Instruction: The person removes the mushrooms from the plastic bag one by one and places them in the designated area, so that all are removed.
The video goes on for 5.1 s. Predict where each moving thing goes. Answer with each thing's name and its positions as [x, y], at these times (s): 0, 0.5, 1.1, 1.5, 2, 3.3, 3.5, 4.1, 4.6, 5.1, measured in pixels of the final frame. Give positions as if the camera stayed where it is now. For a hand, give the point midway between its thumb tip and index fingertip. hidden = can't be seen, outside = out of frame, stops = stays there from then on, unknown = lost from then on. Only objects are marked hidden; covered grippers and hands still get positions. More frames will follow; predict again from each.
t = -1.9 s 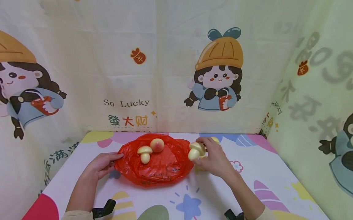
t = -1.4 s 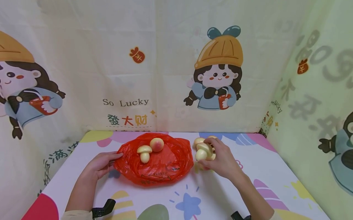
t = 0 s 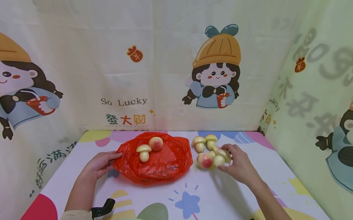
cream toy mushroom: [222, 158] [220, 162] [218, 167] [217, 167] [218, 166] [214, 170] stops
right hand: [220, 160] [219, 164] [218, 170] [217, 171] [218, 170] [212, 165] [205, 162] [186, 152] [171, 145] [164, 138]

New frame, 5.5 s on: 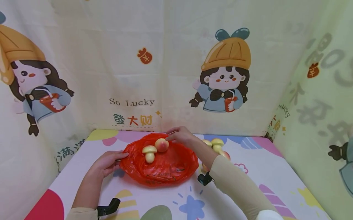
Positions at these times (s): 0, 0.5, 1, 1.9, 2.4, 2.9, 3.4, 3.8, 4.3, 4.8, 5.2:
pink-capped toy mushroom: [162, 145] [162, 145] [161, 145] [162, 144] [165, 144] [169, 146] [174, 152] [179, 156] [189, 164] [202, 166] [208, 172]
right hand: [165, 137] [162, 142] [161, 145] [162, 143] [165, 143] [169, 145] [173, 150] [180, 155] [191, 163] [204, 167] [210, 172]

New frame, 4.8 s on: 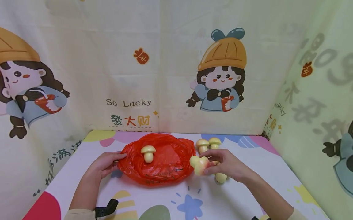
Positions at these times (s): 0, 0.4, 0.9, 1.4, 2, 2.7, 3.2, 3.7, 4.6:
pink-capped toy mushroom: [200, 165] [206, 170] [207, 176] [208, 179] [208, 180] [208, 180] [208, 179] [209, 179] [206, 180]
right hand: [202, 166] [207, 171] [207, 177] [207, 180] [208, 182] [208, 183] [208, 183] [208, 182] [205, 178]

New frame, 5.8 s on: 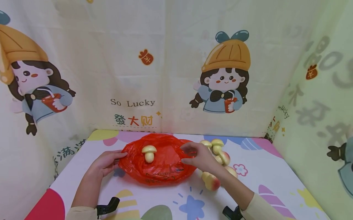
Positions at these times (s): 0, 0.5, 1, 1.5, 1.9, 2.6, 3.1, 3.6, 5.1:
cream toy mushroom: [149, 153] [149, 153] [149, 153] [149, 153] [149, 153] [148, 153] [148, 153] [148, 153] [160, 150]
right hand: [180, 156] [165, 150] [157, 150] [151, 149] [147, 149] [145, 153] [145, 154] [145, 155] [157, 151]

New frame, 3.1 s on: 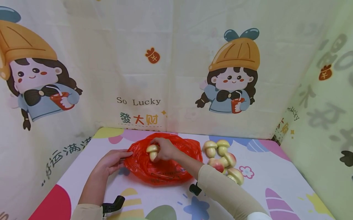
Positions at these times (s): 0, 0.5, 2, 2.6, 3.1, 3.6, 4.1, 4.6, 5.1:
cream toy mushroom: [153, 152] [153, 152] [165, 149] [174, 150] [184, 157] [193, 168] [201, 179] [203, 183] [204, 184]
right hand: [150, 154] [150, 154] [162, 151] [172, 152] [182, 158] [192, 170] [199, 181] [201, 187] [202, 187]

